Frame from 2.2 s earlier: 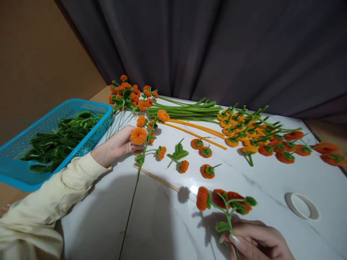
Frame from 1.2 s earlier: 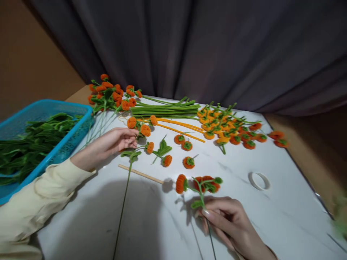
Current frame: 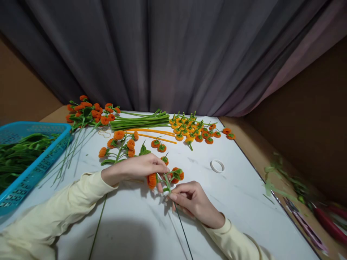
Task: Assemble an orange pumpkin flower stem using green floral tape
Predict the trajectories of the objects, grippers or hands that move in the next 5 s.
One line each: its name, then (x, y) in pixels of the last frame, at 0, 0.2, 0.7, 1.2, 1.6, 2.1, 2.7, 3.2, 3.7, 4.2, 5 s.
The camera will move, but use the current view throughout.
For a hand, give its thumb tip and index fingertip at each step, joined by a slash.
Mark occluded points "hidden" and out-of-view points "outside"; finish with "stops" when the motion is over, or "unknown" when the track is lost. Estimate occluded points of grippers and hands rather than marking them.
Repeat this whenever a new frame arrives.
orange pumpkin flower sprig with green bud on thin wire stem: (169, 188) (169, 188) (175, 196) (179, 214) (184, 179) (173, 186) (172, 195) (171, 193) (184, 198) (182, 180) (173, 181)
roll of green floral tape: hidden hidden (183, 226) (185, 248) (187, 242) (190, 236) (192, 230) (190, 224) (195, 232) hidden hidden
left hand: (173, 170)/(168, 181) (171, 176)/(170, 183) (175, 192)/(173, 196) (177, 191)/(193, 206) (170, 156)/(170, 159) (179, 181)/(174, 189) (173, 192)/(171, 195) (171, 188)/(172, 193) (171, 177)/(186, 177) (184, 175)/(179, 174) (174, 151)/(171, 161)
right hand: (169, 194)/(170, 206) (169, 195)/(169, 206) (179, 200)/(172, 213) (184, 214)/(178, 222) (182, 186)/(185, 203) (183, 199)/(180, 214) (173, 207)/(171, 222) (177, 206)/(172, 215) (184, 209)/(181, 220) (179, 193)/(183, 211) (173, 195)/(175, 209)

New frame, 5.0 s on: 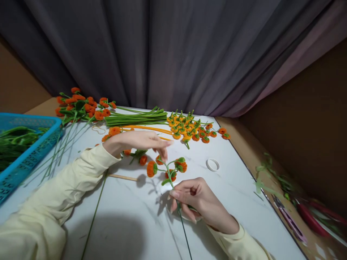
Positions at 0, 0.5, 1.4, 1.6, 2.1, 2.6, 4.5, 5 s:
orange pumpkin flower sprig with green bud on thin wire stem: (170, 180) (172, 184) (171, 176) (175, 186) (164, 182) (162, 186) (164, 179) (171, 179)
roll of green floral tape: hidden (186, 229) (183, 214) (183, 223) (177, 216) hidden (177, 212) (181, 213)
left hand: (173, 149)/(169, 159) (174, 179)/(172, 182) (172, 167)/(170, 169) (175, 171)/(173, 176) (168, 159)/(150, 166) (165, 181)/(163, 185) unknown
right hand: (171, 193)/(172, 208) (179, 200)/(167, 208) (169, 188)/(167, 203) (174, 196)/(170, 208) (163, 192)/(164, 209) (162, 212)/(160, 208) (164, 194)/(165, 199) (170, 196)/(171, 199)

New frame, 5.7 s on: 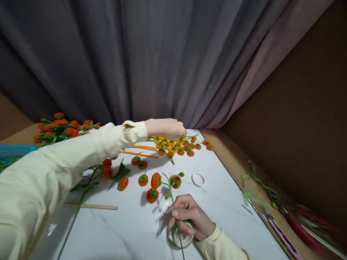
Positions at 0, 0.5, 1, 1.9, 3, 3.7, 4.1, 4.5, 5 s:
orange pumpkin flower sprig with green bud on thin wire stem: (170, 191) (171, 194) (170, 195) (171, 197) (167, 194) (167, 194) (166, 194) (166, 197) (165, 210)
single orange pumpkin flower on short stalk: hidden hidden hidden hidden (149, 151) (152, 157) (149, 156) (145, 169) (169, 191)
left hand: (178, 134)/(178, 138) (194, 136)/(193, 139) (192, 134)/(193, 137) (193, 142)/(194, 139) (151, 167)/(158, 168) (154, 174)/(157, 177) (156, 173)/(155, 164) (161, 176)/(158, 164) (173, 196)/(178, 178)
right hand: (173, 214)/(172, 214) (175, 220)/(173, 219) (176, 222)/(173, 220) (176, 223)/(172, 220) (168, 214)/(168, 216) (167, 214)/(169, 216) (167, 214)/(169, 216) (167, 216)/(167, 217) (163, 219)/(164, 224)

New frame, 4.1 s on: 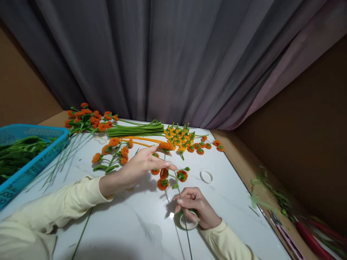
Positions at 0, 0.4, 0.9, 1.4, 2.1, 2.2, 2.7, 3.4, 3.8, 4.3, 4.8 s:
orange pumpkin flower sprig with green bud on thin wire stem: (177, 183) (177, 186) (175, 197) (173, 201) (172, 202) (172, 202) (171, 199) stops
roll of green floral tape: (188, 220) (189, 219) (187, 221) (186, 225) (189, 227) (190, 227) (190, 225) (187, 222) (187, 223) (185, 222) hidden
single orange pumpkin flower on short stalk: (166, 147) (164, 156) (182, 180) (176, 185) (174, 189) (175, 190) (175, 189) (168, 186) (168, 190) (169, 194) (168, 188)
left hand: (173, 162)/(170, 155) (178, 164)/(175, 155) (185, 185)/(191, 170) (180, 187)/(181, 177) (178, 191)/(172, 189) (177, 191)/(172, 188) (181, 203)/(178, 181) (168, 193)/(173, 187) (161, 197)/(169, 197) (161, 200)/(168, 204) (169, 202)/(166, 198)
right hand: (178, 200)/(179, 203) (177, 202)/(177, 203) (174, 203)/(174, 209) (170, 209)/(168, 201) (168, 209)/(175, 224) (168, 211)/(178, 225) (168, 208)/(169, 221) (169, 207)/(165, 209) (167, 214)/(163, 213) (167, 218)/(164, 214) (167, 207)/(165, 213)

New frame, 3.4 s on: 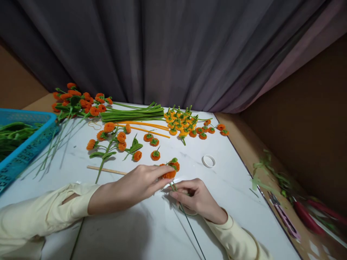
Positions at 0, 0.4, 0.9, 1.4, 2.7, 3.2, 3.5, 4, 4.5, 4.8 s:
orange pumpkin flower sprig with green bud on thin wire stem: (171, 182) (169, 184) (169, 186) (170, 183) (166, 189) (166, 188) (166, 189) (166, 189) (166, 190) (167, 175)
roll of green floral tape: (189, 207) (188, 208) (187, 207) hidden hidden (186, 220) (186, 216) (184, 219) (182, 222) (177, 212)
single orange pumpkin flower on short stalk: (169, 173) (169, 176) (170, 180) (168, 174) (167, 183) (168, 181) (169, 182) (168, 181) (170, 184) (169, 170)
left hand: (169, 180)/(174, 174) (161, 184)/(170, 183) (161, 187)/(169, 190) (170, 188)/(167, 183) (175, 193)/(163, 197) (176, 192)/(164, 196) (175, 190)/(164, 198) (175, 194)/(163, 197) (173, 200)/(164, 197) (173, 178)/(162, 182)
right hand: (170, 193)/(166, 194) (168, 200)/(164, 197) (168, 203)/(165, 199) (168, 193)/(166, 198) (168, 201)/(169, 213) (169, 199)/(169, 208) (168, 200)/(174, 208) (169, 200)/(172, 207) (167, 202)/(165, 210) (168, 188)/(164, 202)

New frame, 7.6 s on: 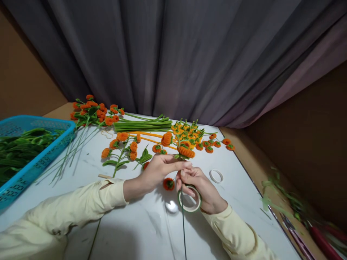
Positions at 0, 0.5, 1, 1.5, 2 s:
orange pumpkin flower sprig with green bud on thin wire stem: (181, 161) (179, 160) (175, 160) stops
single orange pumpkin flower on short stalk: (186, 152) (181, 152) (175, 151) stops
left hand: (192, 164)/(186, 174) (189, 160)/(184, 169) (180, 154)/(180, 150) (179, 157)/(181, 151) (169, 151)/(170, 150)
right hand: (177, 171)/(176, 185) (179, 173)/(173, 179) (173, 172)/(169, 178) (172, 172)/(168, 181) (173, 173)/(169, 181)

